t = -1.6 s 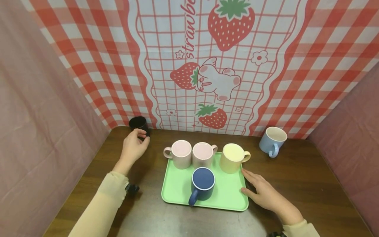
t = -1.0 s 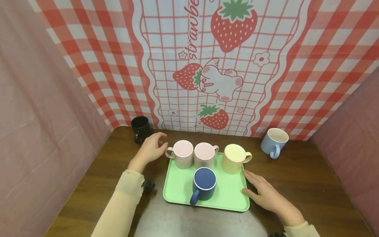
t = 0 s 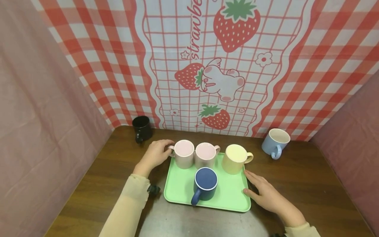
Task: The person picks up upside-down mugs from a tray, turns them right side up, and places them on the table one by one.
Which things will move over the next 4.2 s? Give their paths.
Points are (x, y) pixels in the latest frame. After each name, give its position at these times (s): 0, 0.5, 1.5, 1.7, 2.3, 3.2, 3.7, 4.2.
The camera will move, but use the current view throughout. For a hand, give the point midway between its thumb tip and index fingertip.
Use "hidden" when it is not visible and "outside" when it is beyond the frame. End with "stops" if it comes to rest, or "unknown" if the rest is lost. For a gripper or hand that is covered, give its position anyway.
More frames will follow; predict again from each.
tall pink mug: (184, 153) (184, 154) (184, 154) (184, 154) (184, 153) (181, 144) (179, 136) (182, 134)
left hand: (177, 146) (178, 145) (177, 146) (177, 146) (177, 145) (172, 140) (174, 138) (181, 141)

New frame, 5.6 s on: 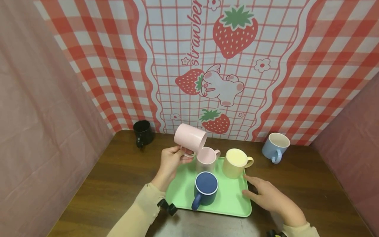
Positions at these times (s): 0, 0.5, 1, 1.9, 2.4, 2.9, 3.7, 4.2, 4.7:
tall pink mug: (190, 138) (191, 137) (190, 136) (193, 134) (194, 135) (195, 135) (197, 135) (215, 127) (246, 125)
left hand: (191, 148) (192, 148) (194, 148) (200, 150) (203, 151) (204, 152) (208, 154) (209, 160) (220, 184)
right hand: (245, 182) (235, 167) (222, 150) (205, 151) (203, 151) (200, 152) (205, 148) (223, 139) (252, 135)

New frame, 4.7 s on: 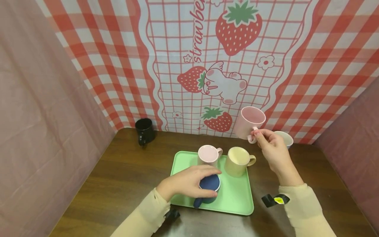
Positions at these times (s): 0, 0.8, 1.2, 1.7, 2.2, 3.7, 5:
tall pink mug: (249, 123) (254, 137) (254, 139) (251, 139) stops
right hand: (255, 133) (260, 142) (260, 145) (254, 147) (253, 148) (254, 158) (253, 158)

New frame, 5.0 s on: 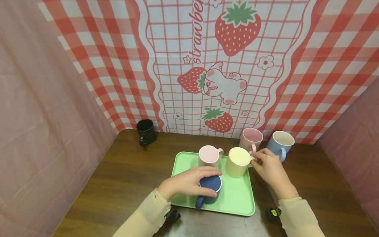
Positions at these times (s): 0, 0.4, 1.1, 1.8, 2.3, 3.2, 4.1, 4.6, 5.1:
yellow mug: (238, 162) (238, 162) (237, 161) (237, 161) (236, 160) (242, 148) (246, 137) (245, 137) (242, 138)
right hand: (254, 158) (253, 156) (252, 156) (252, 158) (253, 155) (264, 147) (245, 150) (242, 152) (238, 154)

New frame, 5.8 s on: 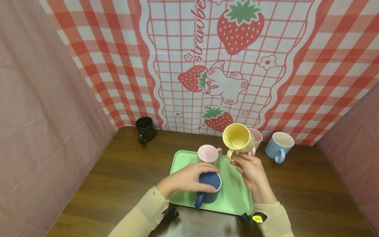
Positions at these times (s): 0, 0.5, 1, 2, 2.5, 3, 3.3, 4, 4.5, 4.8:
yellow mug: (239, 139) (233, 142) (224, 145) (219, 144) (218, 141) (201, 127) (188, 123) (172, 126) (169, 129) (169, 130)
left hand: (220, 179) (220, 161) (220, 163) (218, 163) (215, 159) (202, 142) (190, 135) (175, 133) (172, 134) (172, 135)
right hand: (235, 154) (228, 156) (222, 160) (218, 158) (218, 158) (221, 167) (211, 177) (209, 181) stops

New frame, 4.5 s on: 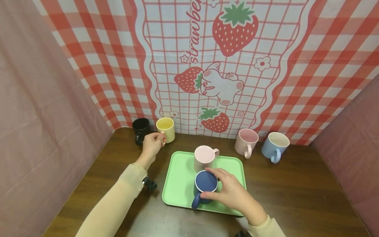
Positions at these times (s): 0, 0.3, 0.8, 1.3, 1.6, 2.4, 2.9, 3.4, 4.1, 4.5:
left hand: (169, 135) (169, 136) (169, 136) (169, 137) (168, 138) (168, 147) (180, 160) (191, 170) (198, 203) (199, 204)

